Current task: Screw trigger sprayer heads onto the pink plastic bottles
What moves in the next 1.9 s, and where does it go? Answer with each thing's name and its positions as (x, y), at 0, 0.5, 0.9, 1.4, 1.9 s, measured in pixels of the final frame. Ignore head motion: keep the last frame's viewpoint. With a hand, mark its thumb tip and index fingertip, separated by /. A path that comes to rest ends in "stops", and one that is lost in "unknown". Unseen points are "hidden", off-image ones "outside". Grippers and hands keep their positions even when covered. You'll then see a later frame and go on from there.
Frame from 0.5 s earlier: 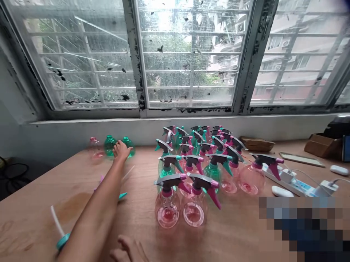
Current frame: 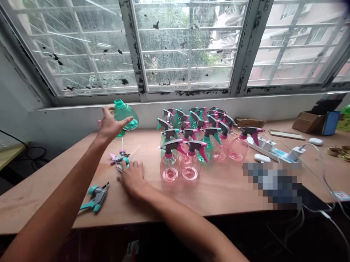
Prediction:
green plastic bottle: (130, 148) (133, 241) (187, 201) (184, 204) (191, 204)
teal and grey trigger sprayer head: (121, 167) outside (290, 198) (248, 187) (223, 194)
right hand: (117, 176)/(123, 162) outside (323, 213)/(308, 206) (277, 196)/(258, 189) (244, 203)/(227, 197)

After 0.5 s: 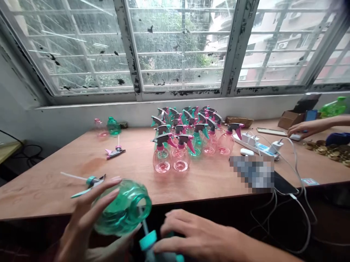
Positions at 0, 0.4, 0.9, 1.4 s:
green plastic bottle: (123, 207) (174, 186) (171, 188) (177, 187)
teal and grey trigger sprayer head: (160, 249) (265, 183) (231, 176) (210, 183)
left hand: (134, 225)/(119, 190) (174, 193)/(178, 173) (176, 199)/(168, 173) (181, 200)/(178, 174)
right hand: (175, 255)/(151, 255) (282, 189)/(270, 183) (248, 178)/(233, 172) (221, 185)/(209, 182)

